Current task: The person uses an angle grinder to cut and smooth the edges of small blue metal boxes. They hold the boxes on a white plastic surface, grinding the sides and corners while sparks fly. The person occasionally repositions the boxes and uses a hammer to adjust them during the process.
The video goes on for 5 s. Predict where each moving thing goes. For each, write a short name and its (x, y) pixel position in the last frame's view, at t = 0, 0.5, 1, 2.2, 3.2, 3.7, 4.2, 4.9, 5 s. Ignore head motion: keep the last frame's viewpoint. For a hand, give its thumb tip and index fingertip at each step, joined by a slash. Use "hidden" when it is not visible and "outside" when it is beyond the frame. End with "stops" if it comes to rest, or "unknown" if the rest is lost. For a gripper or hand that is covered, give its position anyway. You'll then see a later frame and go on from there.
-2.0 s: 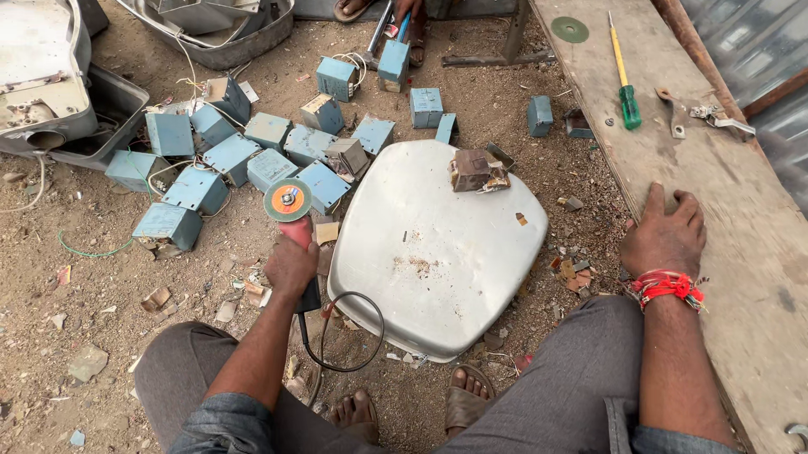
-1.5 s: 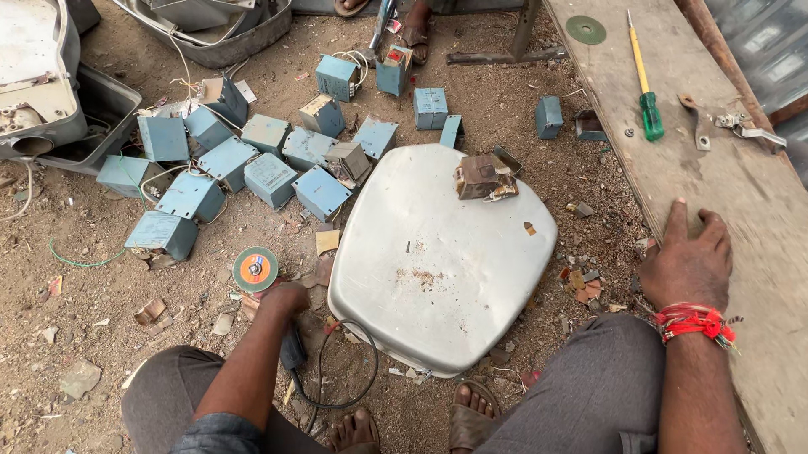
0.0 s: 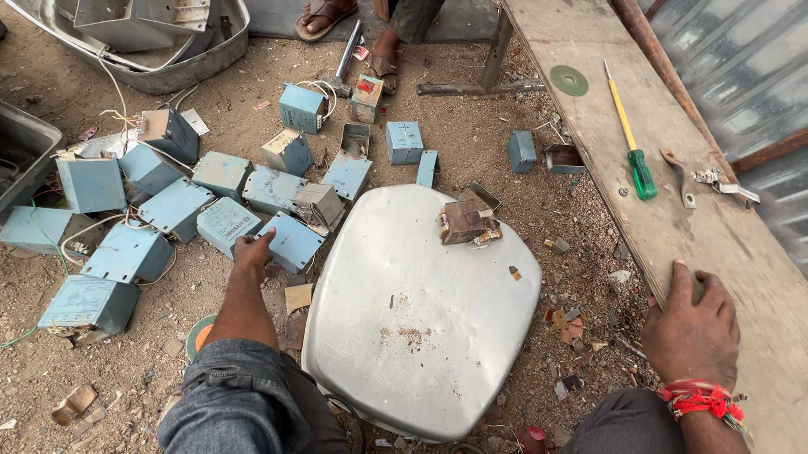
small blue metal box: (290, 242) (293, 246) (303, 252) (335, 255) (404, 323) (419, 326) (463, 332) (432, 333) (409, 333)
left hand: (274, 232)/(257, 238) (272, 236)/(262, 237) (297, 247)/(279, 247) (348, 271)/(304, 237) (396, 336)/(398, 268) (393, 353)/(411, 293) (453, 366)/(465, 309) (405, 363)/(417, 294) (382, 363)/(393, 286)
right hand: (648, 305)/(680, 265) (650, 305)/(684, 270) (650, 306)/(683, 276) (663, 313)/(688, 278) (650, 327)/(700, 291) (645, 328)/(702, 291) (641, 329)/(698, 291) stops

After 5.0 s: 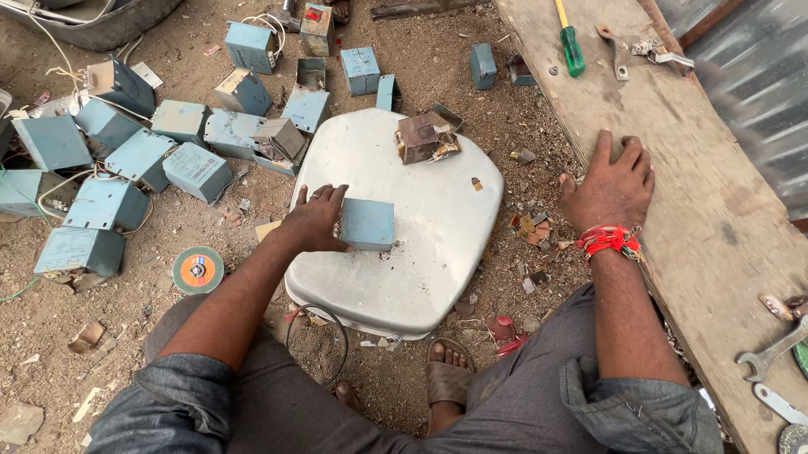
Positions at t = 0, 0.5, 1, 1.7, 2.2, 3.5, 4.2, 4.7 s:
left hand: (344, 252)/(345, 182) (332, 256)/(334, 185) (349, 253)/(347, 197) (545, 383)/(577, 335) outside/(651, 431) outside outside/(658, 449) outside/(699, 451)
right hand: (566, 183)/(611, 133) (565, 183)/(617, 130) (565, 179)/(620, 128) (567, 180)/(625, 136) (569, 185)/(628, 138) (566, 166)/(632, 129) (569, 166)/(628, 132) (565, 173)/(629, 135)

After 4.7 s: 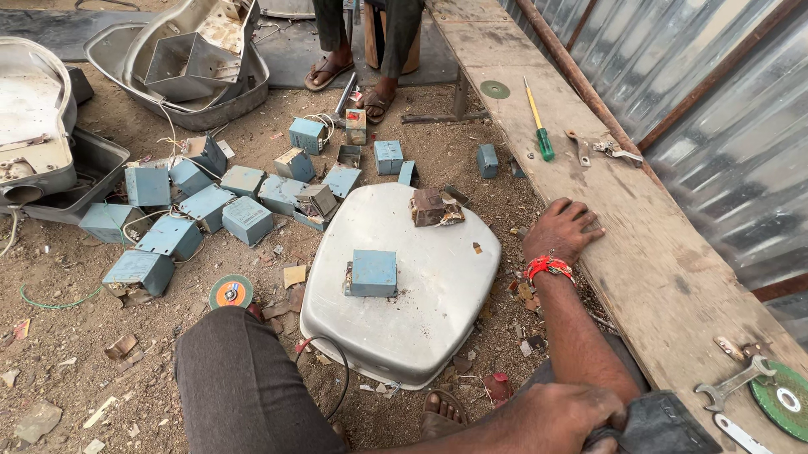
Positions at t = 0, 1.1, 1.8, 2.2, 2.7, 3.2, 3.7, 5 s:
red and black angle grinder: (237, 298) (237, 298) (240, 323) (247, 314) (244, 255) (302, 226) (323, 216) (312, 264)
left hand: (600, 438)/(614, 411) (529, 431)/(521, 436) (276, 345)/(230, 353) (276, 338)/(244, 346) (245, 296)/(236, 298) (279, 296)/(244, 264) (278, 258)/(251, 254) (272, 261)/(291, 237)
right hand: (530, 229)/(573, 201) (519, 227)/(565, 206) (364, 307)/(377, 286) (335, 320)/(363, 311) (268, 255)/(251, 266) (298, 224)/(283, 216) (319, 205)/(309, 204) (306, 247)/(284, 256)

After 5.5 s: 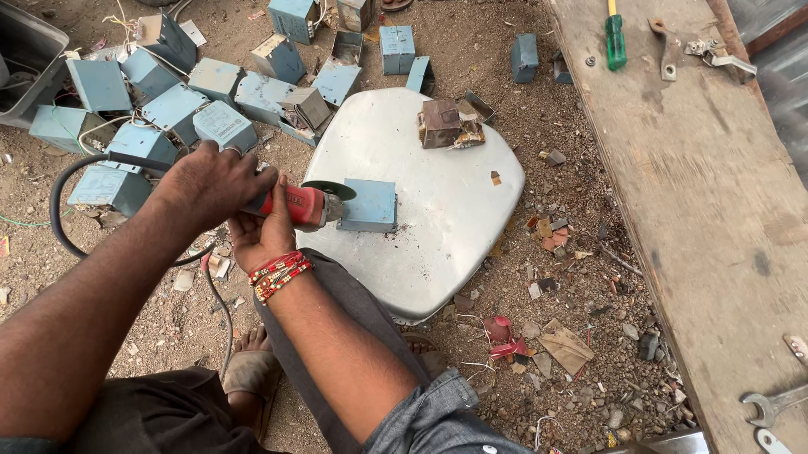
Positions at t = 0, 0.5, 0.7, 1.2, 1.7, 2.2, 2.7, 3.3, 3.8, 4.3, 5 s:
red and black angle grinder: (292, 204) (295, 202) (298, 202) (297, 205) (313, 202) (308, 202) (323, 202) (332, 202) (335, 203) (341, 204) (346, 205)
left hand: (233, 208)/(266, 170) (238, 207)/(271, 170) (238, 211)/(271, 172) (236, 218)/(269, 177) (254, 208)/(287, 173) (247, 213)/(284, 174) (266, 210)/(295, 174) (273, 214)/(306, 174) (279, 216)/(311, 177) (287, 215)/(315, 178) (290, 219)/(319, 180)
right hand: (286, 181)/(252, 192) (290, 177)/(257, 188) (289, 177)/(259, 190) (287, 181)/(262, 195) (303, 175)/(279, 188) (298, 177)/(273, 192) (314, 176)/(288, 187) (323, 177)/(298, 191) (328, 179)/(306, 189) (335, 180)/(312, 192) (342, 183)/(317, 193)

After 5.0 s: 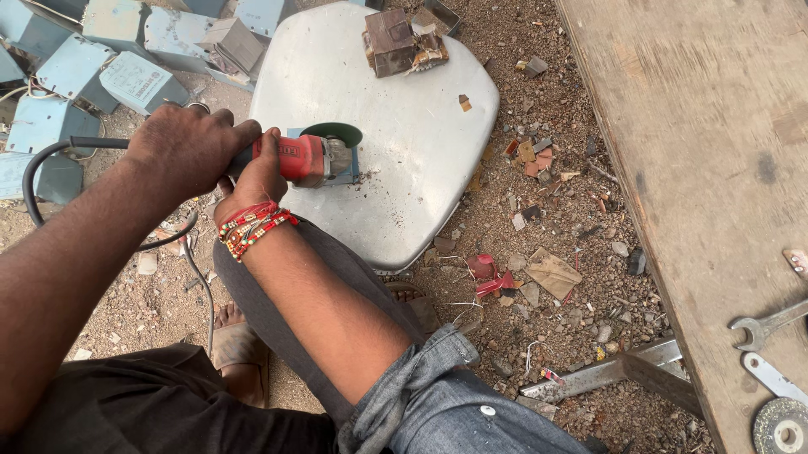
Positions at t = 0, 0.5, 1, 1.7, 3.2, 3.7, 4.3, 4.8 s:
red and black angle grinder: (292, 156) (296, 158) (297, 159) (228, 161) (285, 160) (299, 161) (262, 167) (190, 157)
left hand: (224, 184)/(250, 132) (230, 182)/(253, 132) (229, 179)/(254, 134) (150, 177)/(182, 128) (215, 179)/(247, 130) (233, 174)/(260, 134) (183, 183)/(224, 133) (138, 192)/(112, 152)
right hand: (278, 130)/(257, 147) (285, 132)/(261, 146) (284, 132)/(261, 146) (204, 139)/(186, 151) (274, 138)/(249, 142) (289, 138)/(258, 139) (247, 143)/(219, 149) (154, 153)/(144, 155)

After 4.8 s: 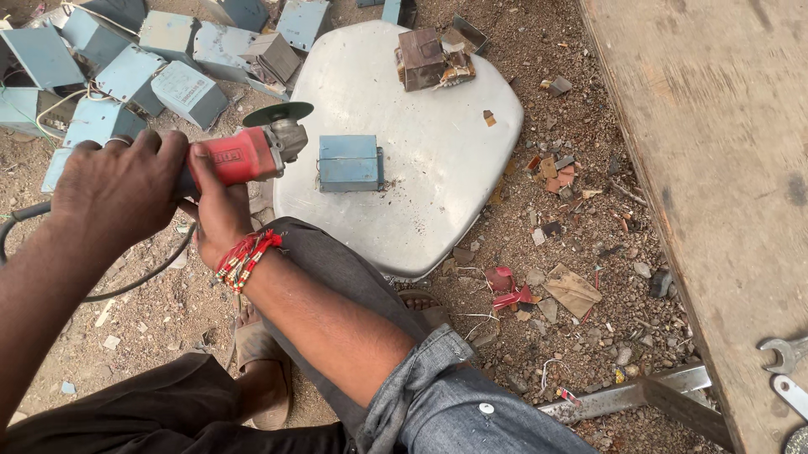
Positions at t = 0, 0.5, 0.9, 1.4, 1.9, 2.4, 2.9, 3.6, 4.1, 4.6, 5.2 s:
red and black angle grinder: (231, 159) (69, 131) (40, 157) (32, 180) (65, 174) (208, 160) (243, 170) (249, 169) (252, 169) (258, 167) (263, 166)
small blue metal box: (348, 163) (314, 166) (351, 160) (362, 165) (338, 166) (349, 160) stops
left hand: (182, 187)/(164, 150) (101, 201)/(29, 164) (82, 227)/(12, 205) (69, 247)/outside (77, 242)/(21, 209) (175, 209)/(157, 147) (193, 178)/(197, 143) (203, 183)/(204, 146) (204, 181)/(212, 147) (205, 179)/(213, 148) (213, 183)/(218, 149)
right hand: (200, 153)/(190, 155) (285, 198)/(297, 134) (357, 199)/(369, 127) (361, 199)/(357, 129) (290, 186)/(285, 143) (190, 151)/(193, 152) (223, 159)/(222, 165) (228, 155)/(224, 165) (234, 152)/(227, 163) (240, 151)/(232, 163) (244, 150)/(236, 160)

